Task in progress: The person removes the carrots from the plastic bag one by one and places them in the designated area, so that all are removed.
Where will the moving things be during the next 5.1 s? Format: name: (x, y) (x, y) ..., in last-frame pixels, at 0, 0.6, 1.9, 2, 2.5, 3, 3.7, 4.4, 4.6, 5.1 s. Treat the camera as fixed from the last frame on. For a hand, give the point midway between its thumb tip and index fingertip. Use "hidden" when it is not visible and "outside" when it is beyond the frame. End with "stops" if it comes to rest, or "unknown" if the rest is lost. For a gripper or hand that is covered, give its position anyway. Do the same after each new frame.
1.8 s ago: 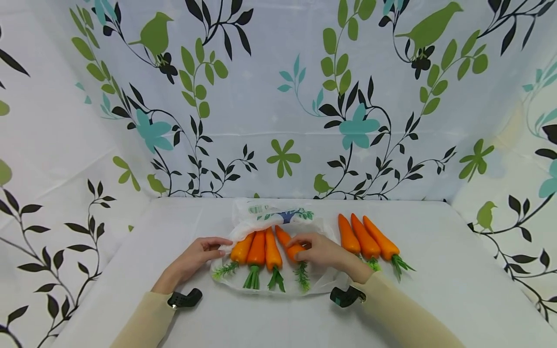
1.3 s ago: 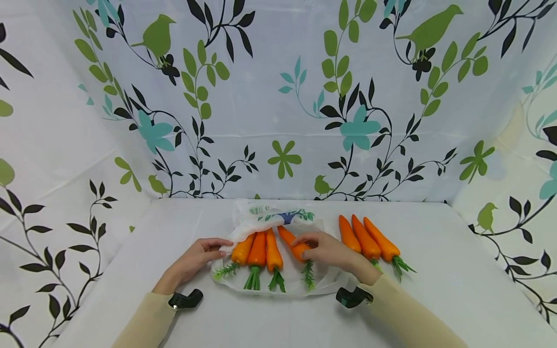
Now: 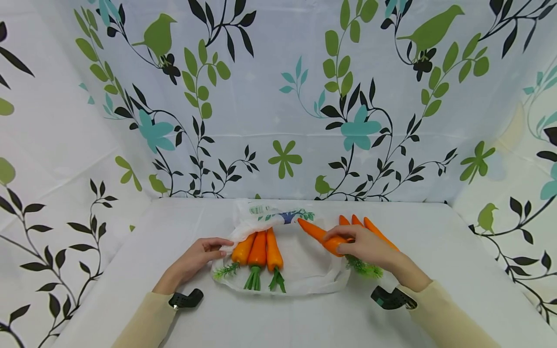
orange carrot with feathery green top: (325, 238) (352, 233) (403, 238) stops
right hand: (327, 245) (355, 239) (402, 242) (402, 243) (397, 247) (396, 248) (401, 237) (369, 236) (356, 243) (332, 244)

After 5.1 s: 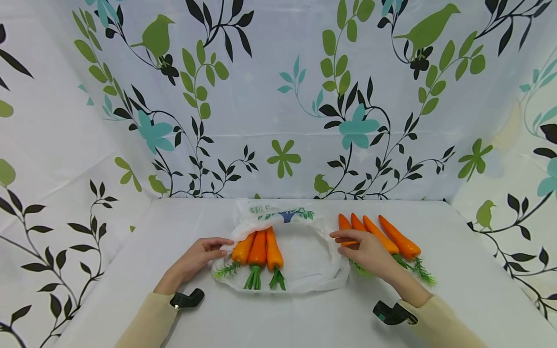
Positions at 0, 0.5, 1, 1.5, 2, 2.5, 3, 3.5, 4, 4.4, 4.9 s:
orange carrot with broad green leaves: (273, 249) (273, 249) (273, 249) (273, 249) (273, 249) (273, 249) (274, 248) (279, 246) (290, 244) (307, 240) (333, 235)
right hand: (331, 243) (306, 242) (293, 246) (276, 249) (266, 256) (264, 257) (267, 256) (276, 249) (288, 247) (307, 242) (335, 237)

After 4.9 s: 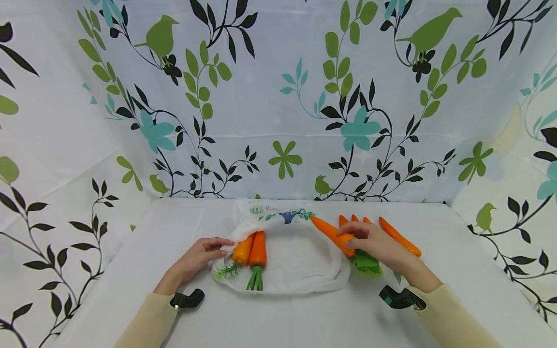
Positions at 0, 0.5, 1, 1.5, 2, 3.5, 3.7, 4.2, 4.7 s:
orange carrot with broad green leaves: (334, 236) (361, 234) (392, 229) (420, 229) (418, 240) stops
right hand: (336, 238) (366, 236) (394, 233) (418, 233) (417, 245) (424, 237) (420, 235) (389, 236) (348, 237)

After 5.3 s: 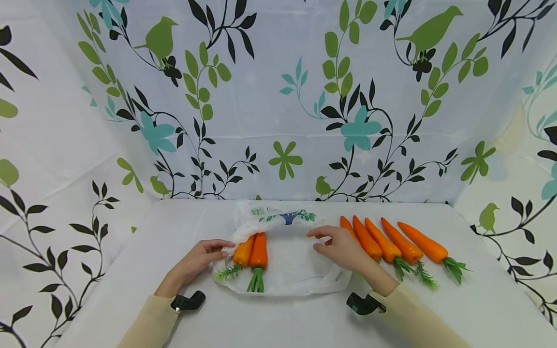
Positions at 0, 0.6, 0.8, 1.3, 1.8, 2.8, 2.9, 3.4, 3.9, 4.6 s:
orange carrot with green stalks: (259, 251) (259, 251) (259, 251) (259, 251) (264, 251) (265, 249) (265, 248) (268, 247) (268, 246) (275, 244)
right hand: (305, 240) (278, 243) (268, 247) (251, 252) (251, 253) (257, 253) (257, 254) (260, 252) (261, 248) (268, 247)

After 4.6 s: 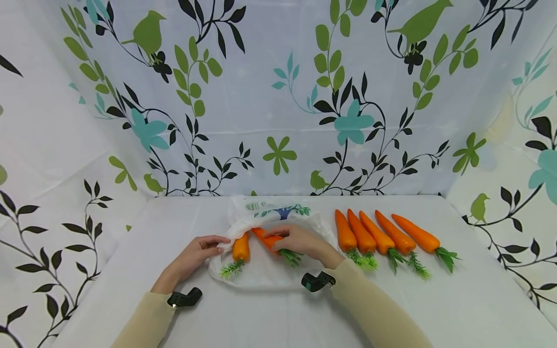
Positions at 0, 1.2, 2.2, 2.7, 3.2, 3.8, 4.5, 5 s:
orange carrot with green stalks: (271, 240) (307, 239) (372, 227) (415, 226) (442, 226) (442, 232) (429, 235) (422, 236)
right hand: (263, 243) (307, 248) (375, 236) (416, 236) (443, 230) (444, 237) (432, 242) (426, 243)

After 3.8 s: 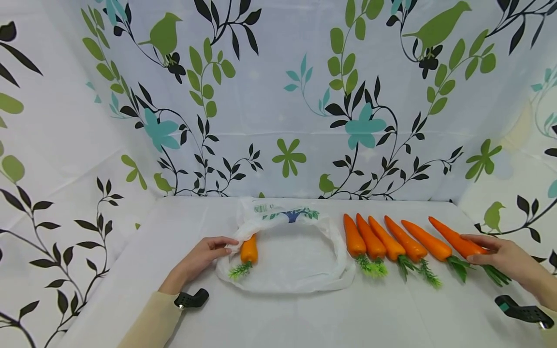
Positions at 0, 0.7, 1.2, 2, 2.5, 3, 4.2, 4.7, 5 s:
orange carrot with green stalks: (456, 239) (443, 241) stops
right hand: (456, 245) (444, 249) (437, 250) (441, 243) (417, 241) (389, 241) (301, 243) (276, 244) (263, 248)

